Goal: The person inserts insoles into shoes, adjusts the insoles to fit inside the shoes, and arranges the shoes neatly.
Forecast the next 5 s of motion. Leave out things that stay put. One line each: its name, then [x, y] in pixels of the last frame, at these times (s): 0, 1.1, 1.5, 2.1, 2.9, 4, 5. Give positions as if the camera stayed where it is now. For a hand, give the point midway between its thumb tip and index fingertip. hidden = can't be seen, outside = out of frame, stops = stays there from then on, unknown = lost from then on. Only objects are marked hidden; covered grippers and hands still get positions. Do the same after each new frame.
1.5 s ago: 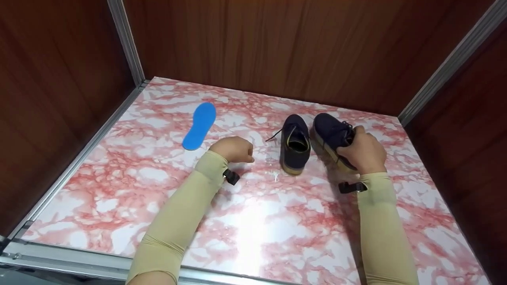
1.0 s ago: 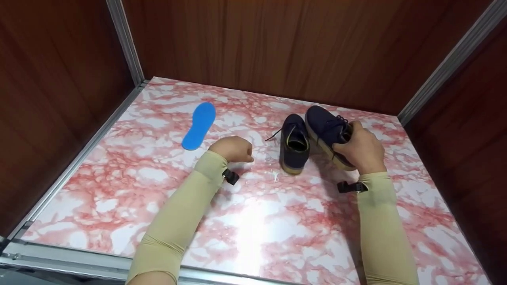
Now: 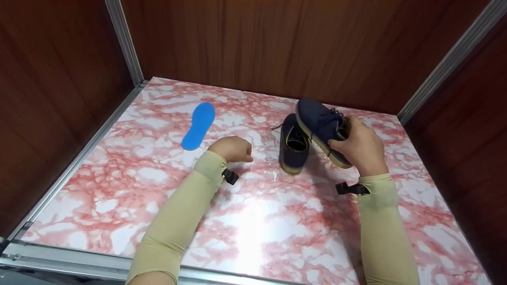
navy lace-up shoe: [325, 131] [285, 144] [274, 150] [261, 164] [260, 172] stops
left hand: [254, 157] [244, 152] [233, 148] [230, 136] [266, 161] [265, 160] [260, 148]
right hand: [340, 129] [305, 139] [294, 146] [279, 159] [274, 164] [285, 163] [286, 166]

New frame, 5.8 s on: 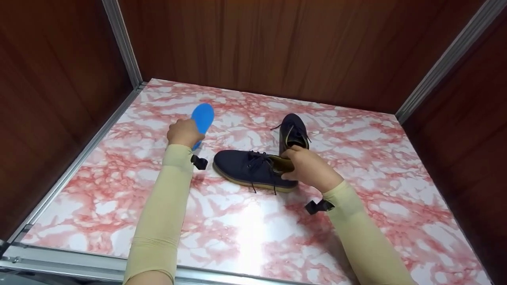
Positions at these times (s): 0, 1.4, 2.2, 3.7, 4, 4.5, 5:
blue and black insole: [199, 126] [199, 126] [199, 124] [183, 119] stops
left hand: [202, 129] [198, 136] [201, 131] [184, 117] [185, 125] stops

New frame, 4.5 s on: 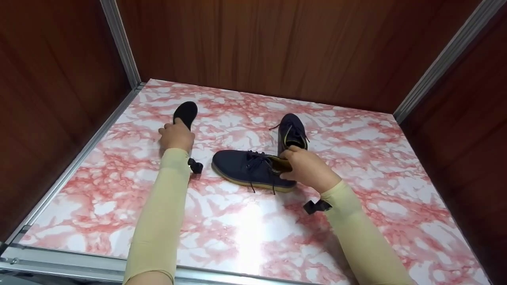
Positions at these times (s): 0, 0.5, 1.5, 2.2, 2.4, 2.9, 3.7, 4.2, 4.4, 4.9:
blue and black insole: [182, 121] [184, 121] [188, 123] [196, 121] [200, 121] [207, 117] [224, 114] [233, 115] [235, 115] [244, 117]
left hand: [188, 125] [187, 126] [193, 133] [200, 126] [204, 125] [214, 124] [229, 122] [237, 124] [238, 125] [247, 126]
right hand: [284, 166] [284, 166] [284, 166] [284, 166] [284, 166] [284, 166] [284, 166] [282, 162] [284, 160] [287, 152]

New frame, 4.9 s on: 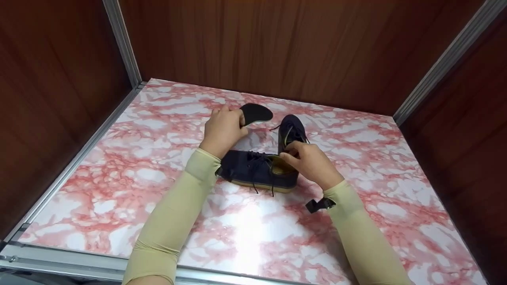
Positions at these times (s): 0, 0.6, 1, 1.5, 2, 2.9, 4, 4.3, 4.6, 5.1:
blue and black insole: [245, 117] [259, 122] [262, 120] [270, 123] [278, 130] [286, 134] [293, 140] [291, 142] [290, 152] [290, 165]
left hand: [248, 127] [261, 133] [262, 132] [269, 133] [277, 136] [286, 143] [288, 141] [284, 140] [286, 152] [279, 164]
right hand: [287, 153] [287, 151] [287, 152] [286, 147] [288, 143] [297, 134] [299, 134] [299, 136] [295, 143] [291, 152]

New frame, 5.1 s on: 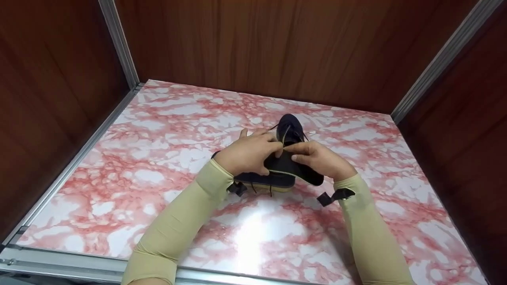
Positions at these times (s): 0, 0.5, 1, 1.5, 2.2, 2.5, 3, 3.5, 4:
blue and black insole: [288, 164] [291, 167] [291, 162] [292, 162] [291, 162] [291, 161] [301, 150] [300, 151] [297, 153]
left hand: [276, 163] [278, 165] [280, 163] [281, 162] [282, 163] [281, 162] [281, 153] [284, 163] [278, 168]
right hand: [289, 151] [286, 154] [284, 162] [287, 160] [287, 161] [286, 159] [302, 151] [301, 153] [296, 157]

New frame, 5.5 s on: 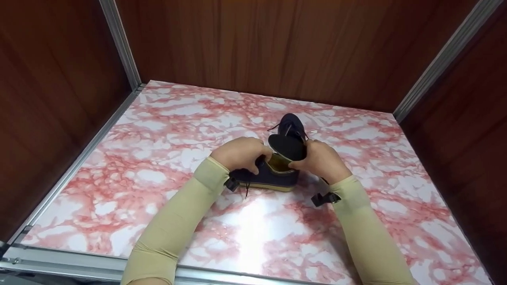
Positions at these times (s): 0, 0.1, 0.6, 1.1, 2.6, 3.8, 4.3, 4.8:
blue and black insole: [299, 152] [299, 152] [306, 148] [323, 151] [312, 158] [304, 162] [305, 160] [301, 161]
right hand: [298, 154] [298, 152] [305, 146] [311, 151] [301, 157] [299, 162] [295, 161] [291, 160]

